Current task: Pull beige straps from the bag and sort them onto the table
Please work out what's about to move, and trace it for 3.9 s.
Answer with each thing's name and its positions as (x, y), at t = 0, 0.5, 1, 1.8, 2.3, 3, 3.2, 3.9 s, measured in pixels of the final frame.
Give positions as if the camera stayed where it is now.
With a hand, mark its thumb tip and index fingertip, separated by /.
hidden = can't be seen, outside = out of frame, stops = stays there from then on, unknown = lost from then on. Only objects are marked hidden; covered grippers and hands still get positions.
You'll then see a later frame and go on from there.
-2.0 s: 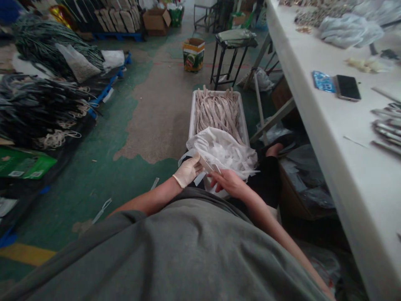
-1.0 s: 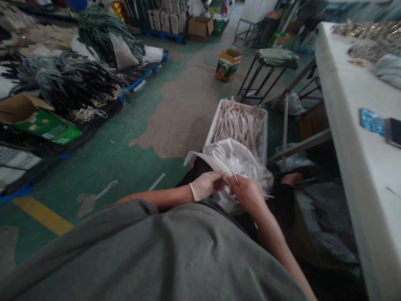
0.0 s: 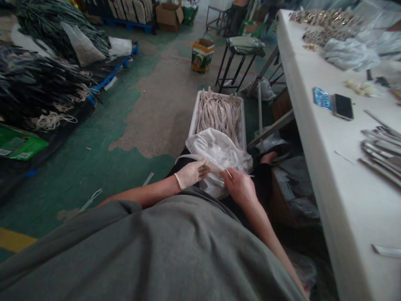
beige strap: (218, 170) (216, 173) (220, 178) (235, 170) (282, 179) (263, 145) (245, 131) hidden
clear plastic sleeve: (189, 156) (189, 158) (202, 167) hidden hidden hidden hidden hidden
clear plastic sleeve: hidden hidden hidden hidden hidden (196, 175) (196, 175) (210, 168)
left hand: (204, 160)/(207, 163) (204, 164)/(210, 167) (191, 153)/(200, 159) (223, 175)/(224, 180) (237, 192)/(230, 197) (239, 101)/(238, 106) (234, 115)/(229, 115) (201, 176)/(197, 175)
right hand: (221, 172)/(225, 184) (213, 177)/(208, 167) (225, 178)/(222, 181) (260, 155)/(252, 155) (326, 171)/(313, 175) (280, 182)/(273, 189) (266, 155)/(263, 153) (244, 177)/(236, 182)

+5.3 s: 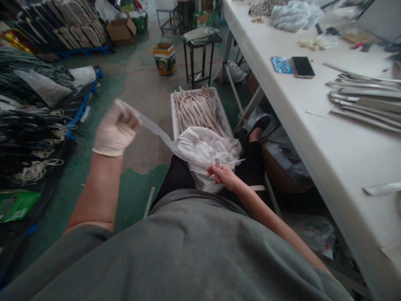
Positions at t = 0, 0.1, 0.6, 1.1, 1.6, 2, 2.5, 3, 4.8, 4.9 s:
beige strap: (254, 188) (254, 189) (251, 190) (251, 190) (251, 190) (202, 167) (192, 160) (192, 162) (203, 170) (201, 171)
clear plastic sleeve: (160, 134) (135, 128) (159, 168) (172, 165) (173, 164) (171, 155) (171, 154) (163, 158) hidden hidden
left hand: (118, 107)/(122, 109) (68, 86)/(78, 85) (191, 150)/(188, 157) (196, 158)/(197, 163) (198, 163)/(202, 168) (184, 155)/(184, 159) (189, 160)/(192, 159) (183, 156)/(187, 156) (147, 153)/(153, 145) (140, 152)/(148, 144)
right hand: (208, 166)/(206, 170) (206, 170)/(204, 177) (192, 171)/(191, 182) (191, 174)/(192, 185) (188, 173)/(189, 184) (201, 171)/(197, 160) (202, 166)/(197, 153) (195, 168)/(190, 157) (213, 190)/(197, 184) (218, 188)/(195, 183)

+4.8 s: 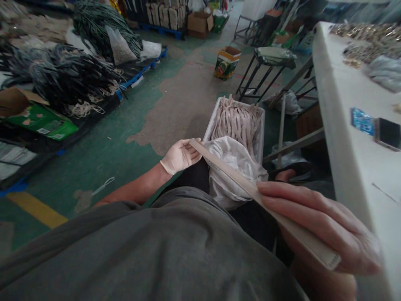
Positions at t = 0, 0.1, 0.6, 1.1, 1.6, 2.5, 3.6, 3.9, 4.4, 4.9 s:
beige strap: (251, 188) (252, 189) (248, 189) (238, 190) (243, 224) (223, 180) (215, 180) (216, 177) (221, 178) (232, 193)
clear plastic sleeve: hidden hidden hidden (203, 155) (194, 160) (200, 166) (193, 162) (194, 159) (201, 161) (207, 169)
left hand: (190, 142)/(200, 138) (186, 138)/(197, 135) (195, 149)/(204, 146) (203, 157)/(213, 159) (206, 165)/(215, 168) (218, 177)/(220, 190) (208, 163)/(211, 167) (210, 161)/(213, 166) (209, 161)/(213, 164) (201, 154)/(210, 159)
right hand: (279, 219)/(261, 203) (296, 222)/(265, 202) (272, 217)/(251, 202) (251, 206)/(246, 200) (222, 194)/(218, 200) (226, 184)/(226, 189) (216, 182)/(218, 171) (218, 183)/(221, 170) (226, 194)/(221, 178) (254, 194)/(248, 193)

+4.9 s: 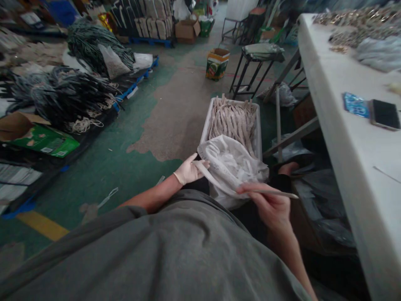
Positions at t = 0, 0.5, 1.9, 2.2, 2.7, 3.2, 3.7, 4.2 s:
beige strap: (229, 191) (222, 203) (273, 169) hidden hidden hidden hidden hidden
white plastic bag: (232, 167) (232, 167) (232, 167) (237, 173) (236, 173) (247, 175) (251, 184) (243, 169)
left hand: (196, 155)/(206, 160) (210, 139)/(216, 143) (256, 112)/(252, 122) (253, 139)/(246, 143) (237, 152)/(236, 153) (260, 147)/(259, 148) (270, 150)/(269, 151) (241, 126)/(239, 126)
right hand: (248, 189)/(242, 190) (255, 184)/(243, 188) (312, 205)/(311, 205) (268, 172)/(269, 167) (269, 193)/(264, 190) (245, 167)/(256, 149) (250, 167)/(236, 155) (237, 188)/(225, 189)

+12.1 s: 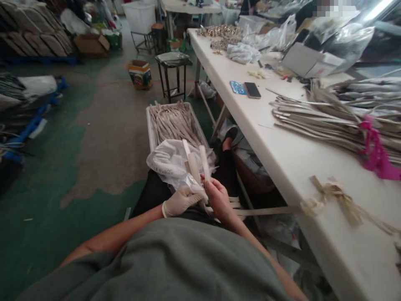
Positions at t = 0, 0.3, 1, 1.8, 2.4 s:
bunch of beige straps: (207, 196) (204, 194) (206, 195) (201, 191) (197, 189)
left hand: (206, 196)/(208, 200) (204, 190)/(207, 192) (191, 170)/(194, 171) (187, 180)/(192, 185) (165, 165)/(170, 165)
right hand: (205, 181)/(202, 181) (205, 186)/(202, 189) (233, 234)/(229, 231) (189, 192)/(187, 194) (197, 198)/(190, 206)

